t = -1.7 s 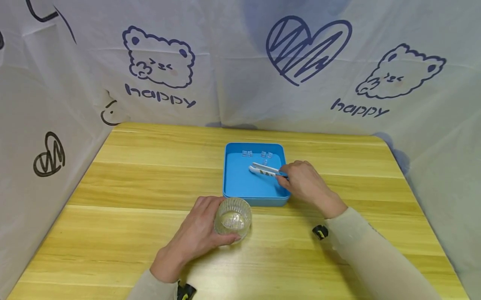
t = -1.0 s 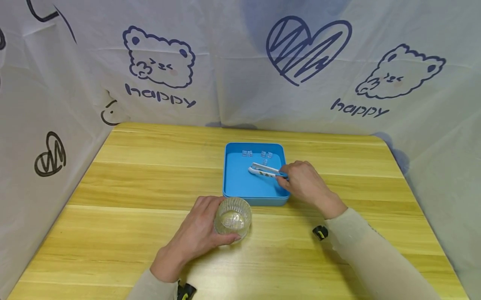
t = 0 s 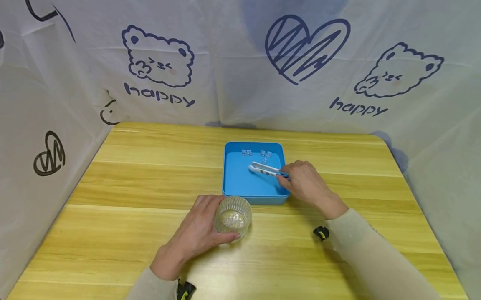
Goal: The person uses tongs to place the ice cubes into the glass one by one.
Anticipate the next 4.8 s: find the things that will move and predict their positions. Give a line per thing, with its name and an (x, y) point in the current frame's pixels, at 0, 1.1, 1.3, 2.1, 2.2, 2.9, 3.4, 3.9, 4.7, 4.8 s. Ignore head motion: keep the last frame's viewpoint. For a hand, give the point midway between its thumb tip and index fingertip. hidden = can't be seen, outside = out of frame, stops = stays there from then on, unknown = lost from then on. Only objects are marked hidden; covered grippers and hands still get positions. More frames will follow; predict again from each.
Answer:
white tongs: (269, 171) (273, 169) (273, 170) (261, 199) (260, 201) (254, 209) (254, 209) (264, 189) (283, 163) (283, 163)
clear ice cube: (253, 166) (255, 162) (254, 162) (237, 192) (236, 195) (232, 204) (234, 220) hidden hidden hidden
right hand: (276, 175) (282, 176) (282, 178) (274, 204) (272, 207) (266, 210) (266, 210) (274, 193) (291, 171) (290, 170)

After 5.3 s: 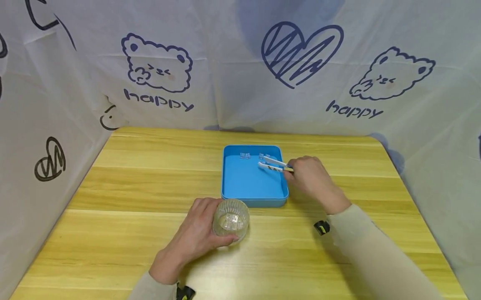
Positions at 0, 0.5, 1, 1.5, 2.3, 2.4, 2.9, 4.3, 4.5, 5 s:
white tongs: (276, 165) (274, 167) (273, 170) (274, 171) (274, 171) (274, 170) (274, 171) (269, 176) (263, 185) (250, 208)
clear ice cube: (262, 163) (261, 165) (260, 167) (260, 167) (259, 167) (259, 167) (259, 168) (248, 169) (240, 177) (228, 204)
right hand: (284, 172) (282, 173) (282, 175) (283, 178) (282, 178) (282, 178) (282, 178) (278, 184) (274, 192) (263, 211)

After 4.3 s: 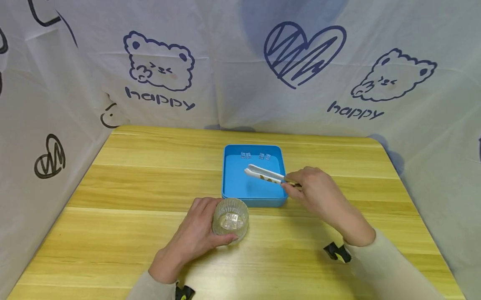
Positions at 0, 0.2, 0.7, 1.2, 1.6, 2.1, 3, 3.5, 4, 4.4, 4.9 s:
white tongs: (270, 176) (264, 185) (251, 208) (249, 212) (249, 211) (250, 209) (272, 167) (279, 159) (274, 159) stops
clear ice cube: (250, 168) (241, 177) (229, 204) (227, 208) (227, 209) (227, 222) hidden hidden hidden hidden hidden
right hand: (279, 184) (275, 192) (264, 211) (260, 213) (260, 213) (262, 212) (281, 176) (287, 167) (282, 166) stops

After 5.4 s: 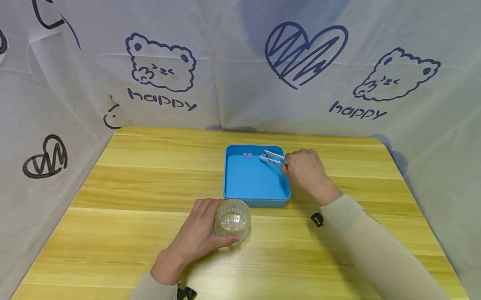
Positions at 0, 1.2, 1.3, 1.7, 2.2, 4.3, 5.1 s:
white tongs: (275, 158) (270, 164) (270, 164) (269, 165) (270, 166) (254, 211) (254, 210)
clear ice cube: (265, 155) (258, 161) (258, 161) (257, 161) (257, 161) (231, 204) (232, 220)
right hand: (284, 167) (281, 172) (281, 172) (280, 173) (281, 174) (265, 215) (265, 214)

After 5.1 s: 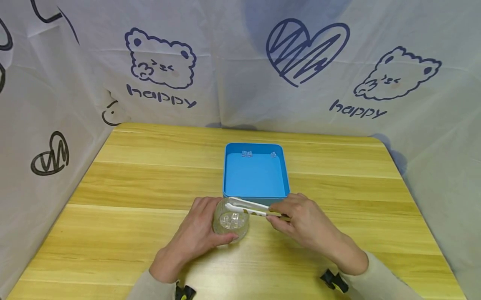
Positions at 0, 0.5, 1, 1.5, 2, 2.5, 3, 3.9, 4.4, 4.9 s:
white tongs: (254, 208) (258, 205) (260, 201) (264, 191) (271, 167) (267, 158) (263, 158) stops
right hand: (265, 213) (268, 210) (269, 207) (274, 199) (279, 176) (277, 168) (269, 168) stops

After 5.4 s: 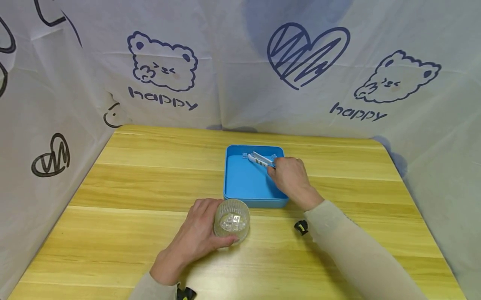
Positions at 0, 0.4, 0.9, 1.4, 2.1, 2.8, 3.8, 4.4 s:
white tongs: (262, 161) (262, 161) (265, 163) (271, 174) (263, 198) (259, 209) (253, 215) (252, 215)
clear ice cube: (251, 155) (252, 155) (253, 156) (254, 164) (242, 188) (235, 198) (231, 205) (231, 207)
right hand: (270, 170) (270, 170) (272, 173) (279, 182) (273, 205) (269, 217) (264, 220) (263, 220)

